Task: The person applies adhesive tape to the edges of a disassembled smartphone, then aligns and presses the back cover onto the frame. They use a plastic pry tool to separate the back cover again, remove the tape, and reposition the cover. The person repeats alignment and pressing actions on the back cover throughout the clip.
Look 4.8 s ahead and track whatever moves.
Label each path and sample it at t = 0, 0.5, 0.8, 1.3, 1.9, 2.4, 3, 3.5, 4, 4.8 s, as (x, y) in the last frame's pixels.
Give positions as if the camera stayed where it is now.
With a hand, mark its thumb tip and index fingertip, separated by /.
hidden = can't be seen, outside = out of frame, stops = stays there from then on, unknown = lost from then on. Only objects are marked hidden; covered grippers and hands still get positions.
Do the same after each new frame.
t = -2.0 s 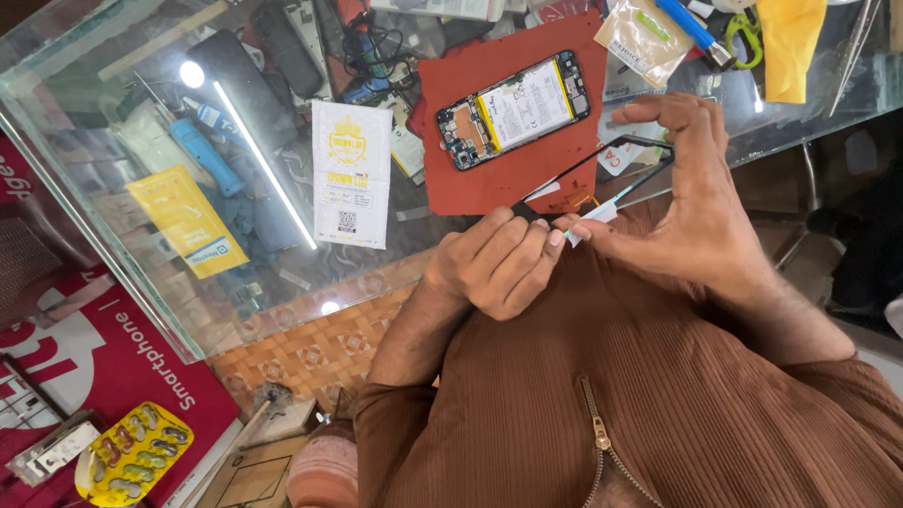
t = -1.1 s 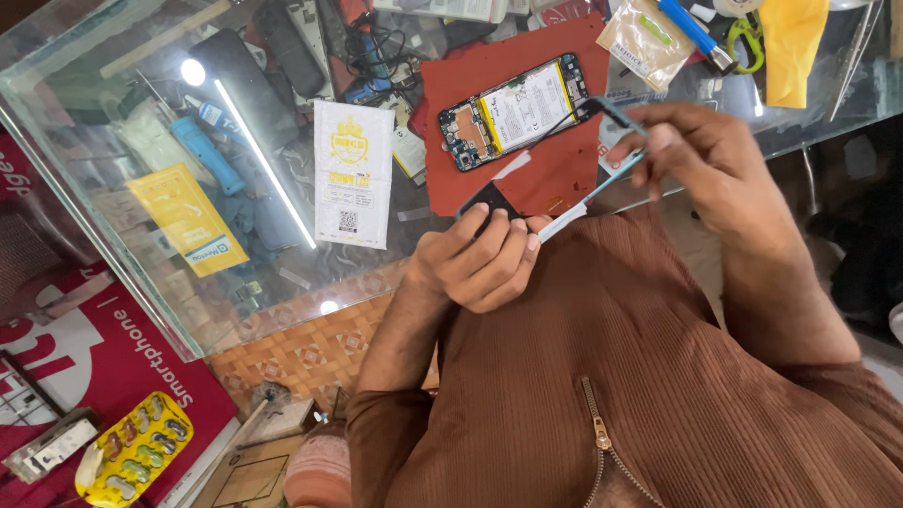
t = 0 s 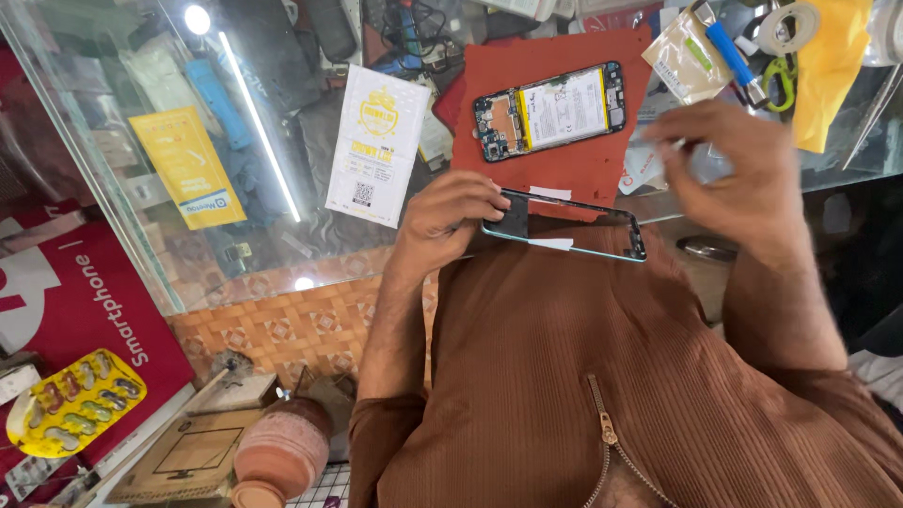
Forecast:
teal and black phone back frame: (562, 224) (551, 222) (561, 208) (565, 202) (569, 198) (570, 195) (559, 204) (542, 213) (567, 206) (557, 119)
left hand: (473, 214)/(491, 213) (481, 217)/(496, 210) (481, 214)/(494, 205) (486, 211)/(496, 198) (499, 211)/(509, 201) (503, 211)/(511, 200) (501, 211)/(512, 200) (501, 215)/(511, 206) (502, 215)/(515, 204) (506, 162)/(471, 117)
right hand: (653, 156)/(644, 140) (560, 215)/(550, 197) (552, 197)/(555, 183) (557, 167)/(552, 158) (556, 162)/(547, 151) (559, 164)/(546, 152) (561, 171)/(553, 154) (566, 188)/(569, 172) (561, 160)/(551, 134) (604, 155)/(606, 68)

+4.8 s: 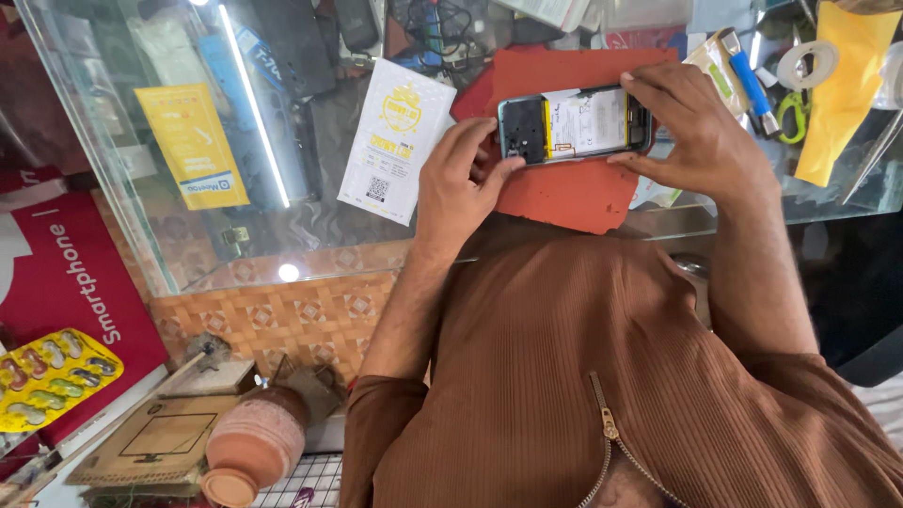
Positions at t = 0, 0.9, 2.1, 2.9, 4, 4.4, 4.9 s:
left hand: (520, 164)/(491, 117) (515, 172)/(506, 117) (515, 154)/(515, 112) (530, 179)/(513, 121) (507, 173)/(510, 116) (513, 149)/(516, 106) (517, 133)/(526, 108)
right hand: (616, 164)/(627, 81) (615, 157)/(620, 76) (620, 167)/(629, 78) (634, 171)/(638, 92) (606, 173)/(608, 109) (619, 140)/(603, 102) (600, 134)/(607, 113)

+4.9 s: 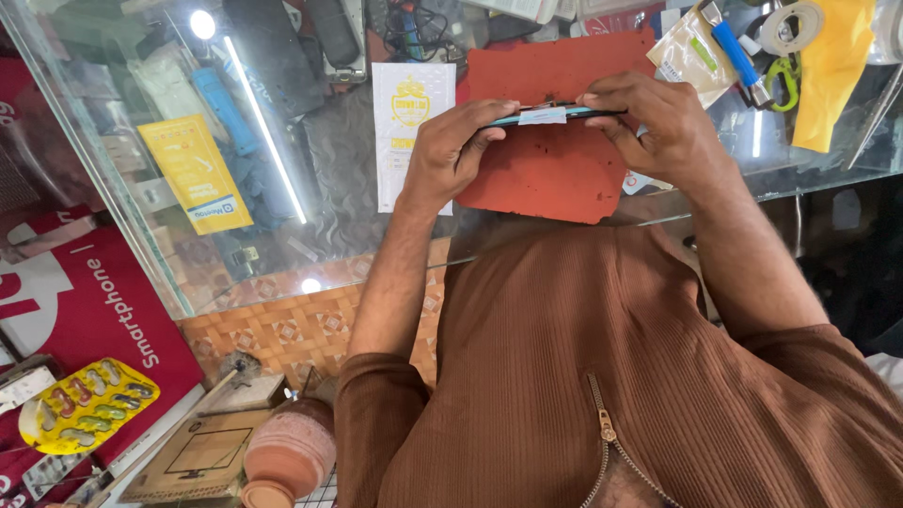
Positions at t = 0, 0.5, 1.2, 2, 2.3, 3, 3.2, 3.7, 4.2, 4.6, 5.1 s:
teal and black phone back frame: (550, 116) (545, 111) (539, 108) (539, 106) (545, 105) (554, 104) (555, 105) (571, 105) (569, 108) (555, 111) (546, 109)
opened smartphone with exposed battery: (550, 111) (545, 113) (539, 111) (539, 109) (545, 108) (558, 106) (560, 107) (577, 107) (575, 110) (560, 115) (551, 112)
left hand: (505, 129)/(511, 103) (515, 123)/(520, 99) (522, 119)/(526, 98) (522, 119)/(525, 91) (529, 115)/(529, 97) (530, 111)/(532, 96) (531, 110)/(534, 93) (520, 116)/(541, 98) (518, 115)/(539, 99) (491, 121)/(520, 102) (490, 115)/(514, 97)
right hand: (592, 121)/(595, 99) (565, 125)/(571, 111) (562, 104)/(572, 95) (564, 113)/(565, 97) (561, 99)/(570, 96) (574, 116)/(580, 96) (574, 113)/(583, 101) (616, 110)/(629, 86) (632, 113)/(636, 90) (616, 116)/(618, 104) (588, 117)/(593, 106)

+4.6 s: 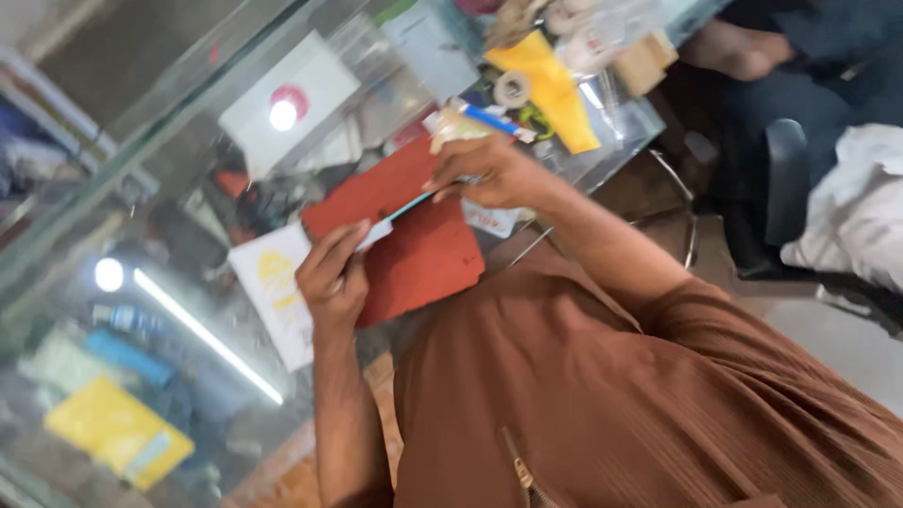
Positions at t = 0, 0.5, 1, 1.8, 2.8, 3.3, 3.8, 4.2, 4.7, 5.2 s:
teal and black phone back frame: (392, 217) (384, 220) (399, 210) (424, 205) (399, 244) (397, 247) (408, 257) (377, 234) (345, 236) (351, 242)
opened smartphone with exposed battery: (397, 219) (388, 221) (401, 211) (427, 207) (398, 241) (395, 243) (399, 251) (379, 236) (349, 238) (355, 245)
left hand: (351, 248)/(361, 225) (348, 243)/(355, 223) (382, 233)/(380, 212) (391, 234)/(390, 213) (385, 251)/(384, 240) (384, 257)/(384, 241) (416, 312)/(354, 243) (352, 266)/(380, 221) (361, 258)/(346, 214) (375, 268)/(365, 227)
right hand: (439, 198)/(433, 190) (416, 211)/(413, 203) (425, 206)/(414, 195) (450, 197)/(441, 173) (427, 236)/(426, 219) (421, 239)/(423, 225) (440, 248)/(414, 240) (431, 260)/(416, 264) (455, 249)/(450, 248) (457, 258)/(458, 257)

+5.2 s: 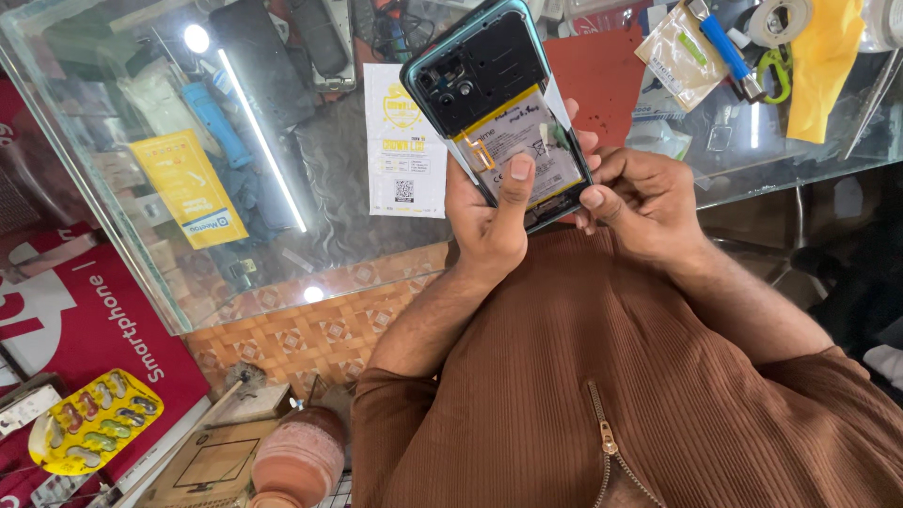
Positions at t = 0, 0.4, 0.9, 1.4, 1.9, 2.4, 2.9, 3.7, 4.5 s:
teal and black phone back frame: (497, 119) (491, 120) (494, 122) (494, 123) (498, 123) (505, 123) (600, 177) (610, 212) (593, 229)
opened smartphone with exposed battery: (499, 124) (494, 124) (496, 127) (497, 127) (501, 128) (506, 127) (604, 181) (612, 217) (595, 236)
left hand: (525, 160)/(530, 108) (497, 201)/(489, 99) (453, 216)/(486, 98) (445, 191)/(487, 104) (453, 165)/(515, 99) (461, 164)/(533, 118) (566, 214)/(578, 182) (575, 234)/(596, 213) (558, 247)/(583, 218)
right hand: (589, 191)/(588, 191) (594, 185)/(595, 174) (593, 195)/(599, 184) (594, 188)/(598, 171) (595, 197)/(594, 198) (598, 200)/(593, 201) (642, 183)/(646, 112) (636, 183)/(637, 177) (640, 196)/(628, 190)

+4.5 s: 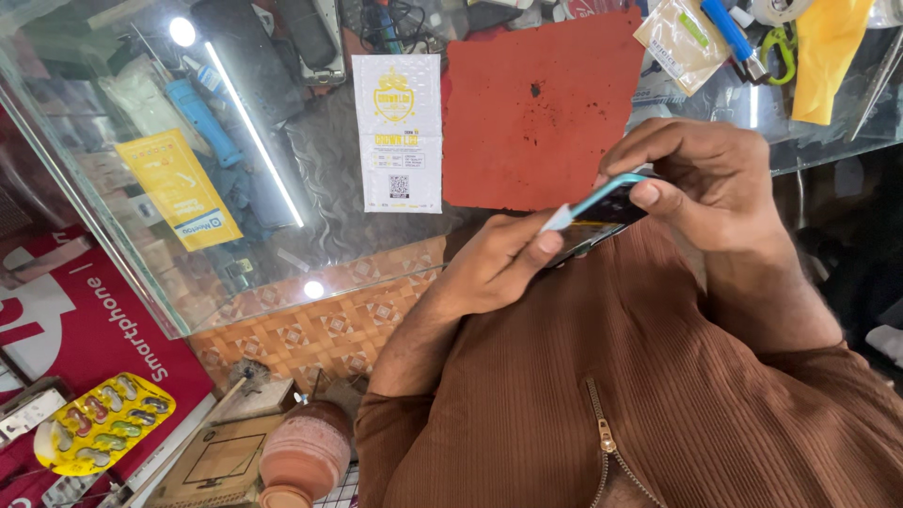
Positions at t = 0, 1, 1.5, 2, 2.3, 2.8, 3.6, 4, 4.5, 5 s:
teal and black phone back frame: (590, 219) (560, 177) (557, 189) (519, 161) (516, 164) (526, 165) (532, 159) (533, 141) (562, 162) (565, 164)
opened smartphone with exposed battery: (593, 226) (560, 172) (557, 185) (525, 168) (523, 170) (530, 172) (532, 156) (533, 144) (562, 158) (564, 158)
left hand: (554, 238)/(580, 207) (525, 185)/(547, 150) (576, 194)/(548, 172) (521, 164)/(507, 147) (507, 166)/(496, 143) (527, 137)/(495, 124) (486, 99)/(535, 99) (530, 155)/(518, 135) (545, 179)/(536, 160) (549, 183)/(540, 162)
right hand: (638, 184)/(625, 178) (594, 176)/(601, 160) (582, 190)/(599, 173) (562, 189)/(577, 153) (555, 179)/(566, 166) (549, 168)/(556, 153) (562, 153)/(563, 136) (564, 144)/(563, 121) (582, 171)/(571, 146) (580, 171)/(578, 153)

